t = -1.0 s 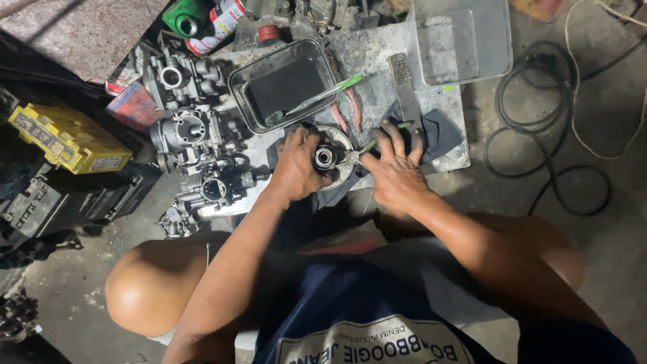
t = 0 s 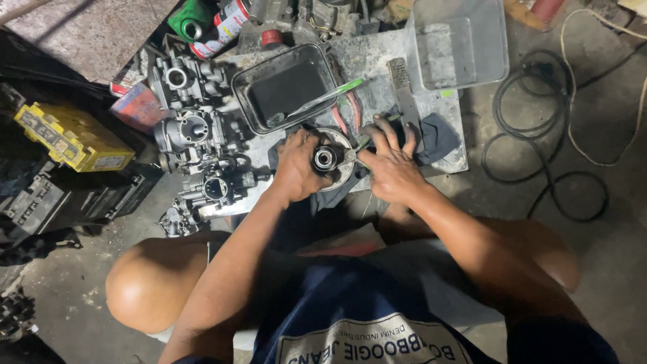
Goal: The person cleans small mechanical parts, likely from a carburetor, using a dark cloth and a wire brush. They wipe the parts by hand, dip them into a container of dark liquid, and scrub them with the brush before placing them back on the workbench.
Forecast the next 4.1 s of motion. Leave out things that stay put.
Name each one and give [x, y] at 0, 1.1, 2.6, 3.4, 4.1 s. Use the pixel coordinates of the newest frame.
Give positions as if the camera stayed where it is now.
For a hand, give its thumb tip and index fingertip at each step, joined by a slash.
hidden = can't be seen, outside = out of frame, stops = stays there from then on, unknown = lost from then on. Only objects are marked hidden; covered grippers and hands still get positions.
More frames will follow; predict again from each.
right hand: [372, 177]/[368, 164] [370, 174]/[365, 161] [370, 171]/[366, 163] [363, 166]/[361, 163] [372, 165]/[364, 158]

